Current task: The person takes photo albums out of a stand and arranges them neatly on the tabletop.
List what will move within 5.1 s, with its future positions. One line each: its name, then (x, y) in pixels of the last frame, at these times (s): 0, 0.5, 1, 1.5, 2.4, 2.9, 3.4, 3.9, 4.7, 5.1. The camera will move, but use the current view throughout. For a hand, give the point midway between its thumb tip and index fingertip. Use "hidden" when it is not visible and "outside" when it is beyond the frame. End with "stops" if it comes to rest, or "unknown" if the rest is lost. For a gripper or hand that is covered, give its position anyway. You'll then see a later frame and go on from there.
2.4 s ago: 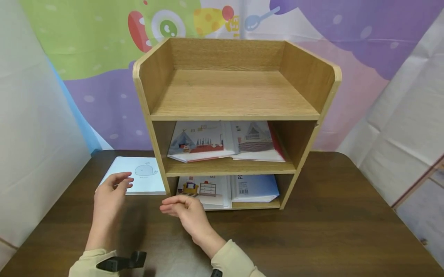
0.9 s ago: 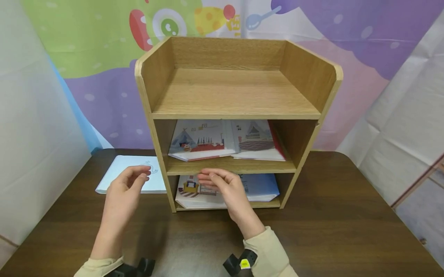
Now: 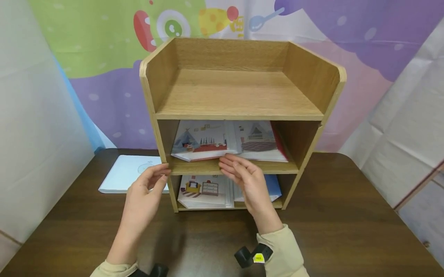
photo album with blue teepee cover: (205, 138) (205, 138) (205, 138) (205, 138) (211, 136) (207, 138) (208, 141) (208, 141) (206, 145) (206, 147)
left hand: (168, 169) (178, 168) (181, 163) (182, 159) (192, 158) (189, 164) (186, 163) (186, 164) (180, 166) (183, 169)
right hand: (227, 157) (238, 153) (242, 152) (239, 154) (241, 155) (244, 159) (241, 155) (239, 156) (236, 165) (237, 167)

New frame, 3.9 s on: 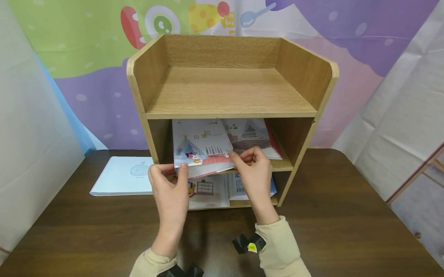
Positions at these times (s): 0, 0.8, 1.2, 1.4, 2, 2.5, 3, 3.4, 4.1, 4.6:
photo album with blue teepee cover: (201, 141) (199, 145) (199, 147) (200, 147) (198, 149) (202, 150) (208, 151) (212, 151) (217, 152) (220, 159)
left hand: (179, 164) (173, 167) (176, 170) (176, 170) (179, 174) (181, 176) (185, 170) (188, 166) (191, 167) (197, 175)
right hand: (233, 155) (231, 164) (231, 166) (231, 166) (231, 162) (234, 164) (241, 164) (243, 165) (247, 169) (252, 171)

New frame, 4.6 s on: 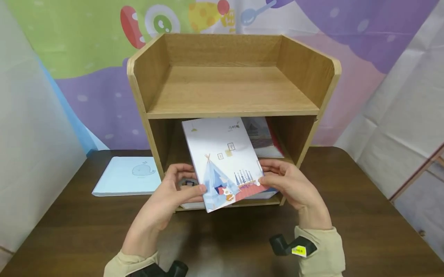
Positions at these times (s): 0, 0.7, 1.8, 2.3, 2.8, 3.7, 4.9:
photo album with blue teepee cover: (222, 158) (230, 165) (251, 177) (260, 180) (274, 180) (297, 179) (327, 175)
left hand: (198, 175) (206, 179) (223, 187) (229, 186) (241, 187) (263, 186) (287, 187)
right hand: (254, 170) (256, 169) (270, 180) (277, 184) (289, 185) (303, 183) (324, 182)

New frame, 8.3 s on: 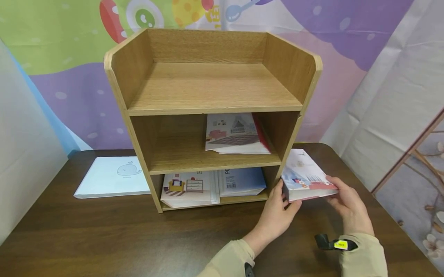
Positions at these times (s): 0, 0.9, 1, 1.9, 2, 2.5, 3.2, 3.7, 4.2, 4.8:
photo album with blue teepee cover: (305, 172) (302, 178) (302, 178) (299, 176) (299, 177) (297, 177) (292, 175) (290, 176) (290, 177) (294, 179)
left hand: (285, 187) (283, 194) (283, 195) (283, 207) (283, 207) (281, 204) (280, 201) (279, 198) (279, 198) (274, 203)
right hand: (319, 174) (316, 177) (316, 177) (313, 178) (312, 178) (310, 180) (303, 182) (301, 184) (301, 185) (301, 175)

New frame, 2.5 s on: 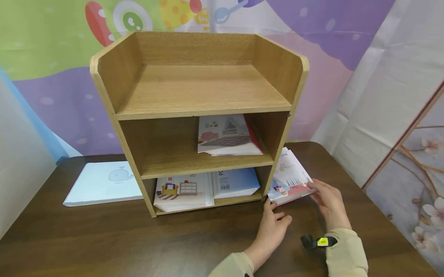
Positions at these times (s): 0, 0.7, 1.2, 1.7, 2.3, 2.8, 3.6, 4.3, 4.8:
left hand: (275, 203) (274, 200) (273, 197) (273, 197) (268, 203) (245, 187) (221, 170) (206, 153) (207, 149)
right hand: (302, 178) (296, 181) (295, 183) (295, 183) (294, 174) (293, 165) (289, 156) (256, 157) (248, 147)

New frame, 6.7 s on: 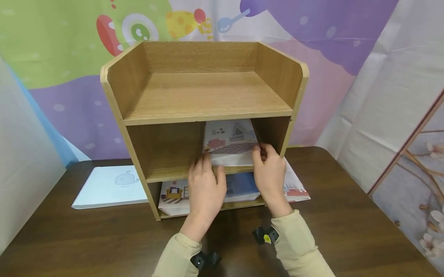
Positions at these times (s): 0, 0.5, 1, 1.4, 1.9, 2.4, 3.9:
photo album with pink armchair and checkered rug cover: (230, 140) (228, 143) (229, 144) (227, 146) (228, 146) (228, 148) (232, 151)
left hand: (214, 157) (207, 162) (206, 165) (208, 168) (206, 167) (205, 165) (205, 171)
right hand: (253, 145) (251, 148) (252, 151) (253, 154) (251, 157) (253, 160) (258, 167)

